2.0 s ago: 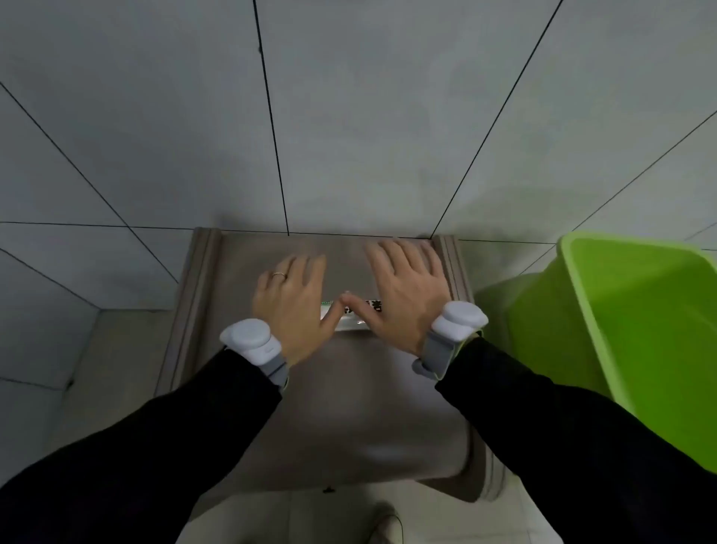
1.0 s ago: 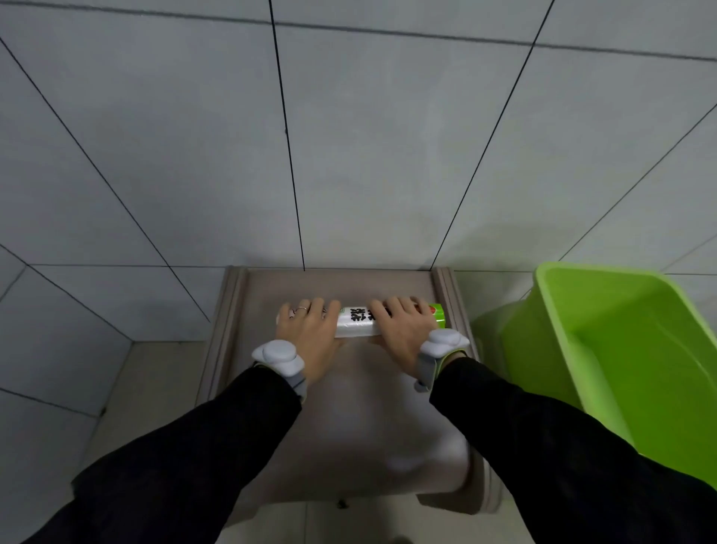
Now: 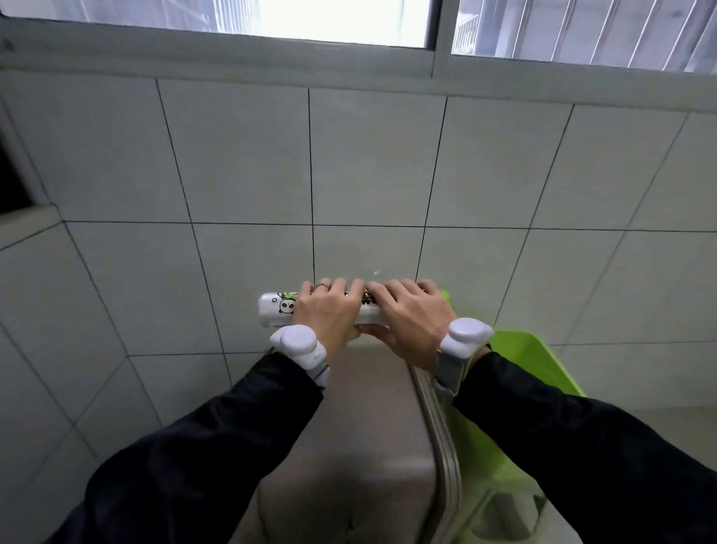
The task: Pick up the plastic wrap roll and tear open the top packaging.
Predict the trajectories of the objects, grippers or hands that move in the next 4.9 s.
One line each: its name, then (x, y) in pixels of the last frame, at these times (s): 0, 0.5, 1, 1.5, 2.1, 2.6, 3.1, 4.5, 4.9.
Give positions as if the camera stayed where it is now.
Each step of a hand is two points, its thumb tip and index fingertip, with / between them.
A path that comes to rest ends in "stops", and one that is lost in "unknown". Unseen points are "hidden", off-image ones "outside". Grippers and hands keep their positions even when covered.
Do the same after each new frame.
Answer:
plastic wrap roll in green and white packaging: (358, 308) (339, 295) (371, 285) (376, 313) (383, 308) (381, 314) stops
left hand: (346, 339)/(344, 301) (348, 321)/(333, 281) (388, 299)/(360, 272) (403, 299)/(376, 233) (402, 306)/(385, 238) (398, 315)/(381, 257) (388, 311)/(374, 260) (395, 309)/(376, 259) (395, 313)/(377, 264)
right hand: (361, 322)/(372, 286) (371, 269)/(394, 245) (369, 244)/(403, 210) (376, 228)/(380, 248) (398, 260)/(397, 261) (389, 272)/(381, 271) (391, 242)/(392, 248) (395, 238)/(393, 226) (406, 226)/(395, 228)

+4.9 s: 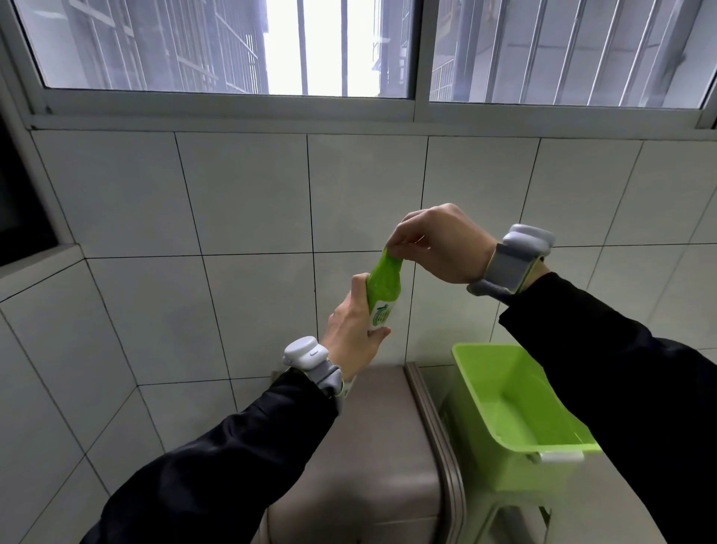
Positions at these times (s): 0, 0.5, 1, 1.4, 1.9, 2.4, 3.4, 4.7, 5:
plastic wrap roll in green and white packaging: (374, 325) (370, 321) (368, 317) (369, 326) (372, 330) (373, 330) (373, 343) stops
left hand: (390, 324)/(372, 282) (388, 319)/(367, 278) (381, 314)/(361, 274) (386, 326)/(365, 287) (387, 332)/(374, 293) (387, 335)/(379, 306) (389, 346)/(384, 312) stops
right hand: (393, 249)/(385, 251) (381, 255)/(400, 248) (388, 250)/(405, 260) (411, 226)/(399, 235) (396, 261)/(387, 248) (416, 255)/(407, 261) (404, 273)/(389, 264) (423, 289)/(426, 291) (409, 280)/(416, 276)

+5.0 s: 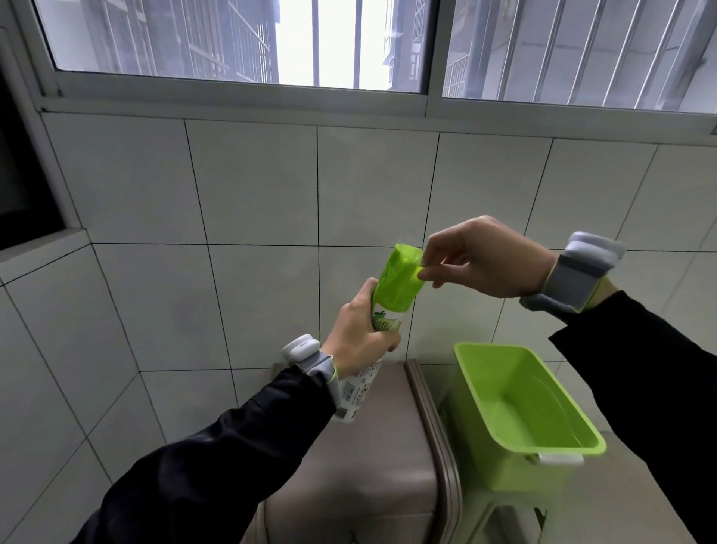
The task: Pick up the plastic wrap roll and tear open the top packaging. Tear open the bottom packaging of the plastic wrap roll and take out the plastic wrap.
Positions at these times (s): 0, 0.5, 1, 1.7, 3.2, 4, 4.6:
plastic wrap roll in green and white packaging: (379, 333) (383, 312) (389, 291) (415, 267) (414, 290) (414, 306) (412, 316)
left hand: (393, 338)/(387, 305) (400, 311)/(390, 275) (406, 286)/(379, 238) (427, 294)/(423, 249) (434, 288)/(408, 256) (431, 300)/(405, 274) (434, 309)/(412, 274)
right hand: (418, 275)/(425, 272) (392, 365)/(400, 322) (380, 333)/(387, 304) (410, 254)/(415, 252) (432, 242)/(429, 259) (424, 266)/(425, 265) (422, 281)/(421, 283)

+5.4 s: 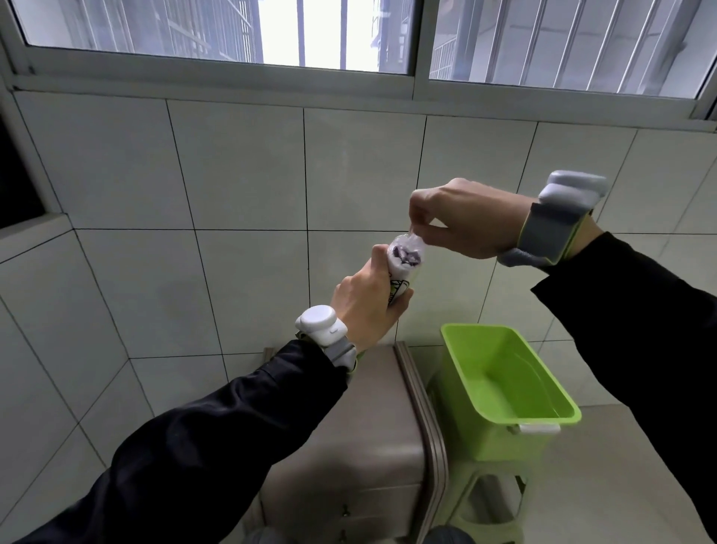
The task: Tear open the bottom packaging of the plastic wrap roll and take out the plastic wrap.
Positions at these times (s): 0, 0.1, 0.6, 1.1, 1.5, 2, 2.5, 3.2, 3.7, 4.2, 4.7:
plastic wrap roll in green and white packaging: (392, 297) (391, 299) (391, 299) (386, 306) (387, 300) (384, 309) (381, 315) (377, 315) (374, 309) (352, 318) (331, 307)
left hand: (410, 285)/(386, 259) (409, 289)/(386, 262) (411, 287)/(386, 259) (411, 283)/(382, 257) (403, 283)/(378, 261) (410, 283)/(381, 258) (414, 288)/(387, 260) (405, 294)/(388, 262) (401, 295)/(387, 256) (400, 306)/(408, 260) (391, 294)/(409, 262)
right hand: (412, 224)/(419, 226) (418, 213)/(423, 213) (410, 186)/(422, 197) (417, 231)/(425, 215) (418, 223)/(427, 206) (416, 218)/(429, 206) (420, 259)/(399, 239) (428, 251)/(437, 251) (428, 230)/(436, 233) (415, 251)/(414, 255) (418, 270)/(424, 266)

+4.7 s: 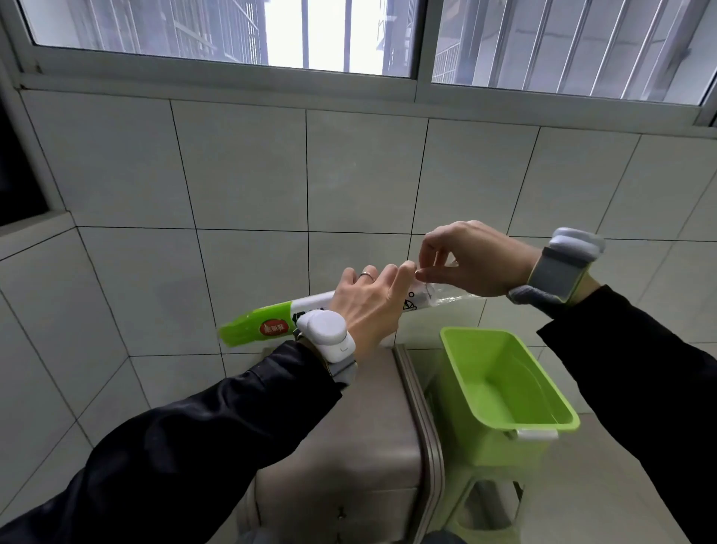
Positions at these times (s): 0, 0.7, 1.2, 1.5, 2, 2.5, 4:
plastic wrap roll in green and white packaging: (327, 308) (307, 292) (301, 292) (298, 296) (299, 297) (313, 300) (333, 255)
left hand: (388, 296)/(405, 265) (366, 293)/(393, 269) (375, 305)/(392, 273) (374, 308)/(394, 278) (376, 308)/(399, 281) (387, 313)/(399, 279) (370, 256)/(356, 255)
right hand: (414, 273)/(421, 268) (411, 275)/(423, 272) (409, 284)/(420, 279) (424, 314)/(419, 285) (414, 325)/(412, 260) (393, 320)/(389, 253) (381, 245)/(387, 245)

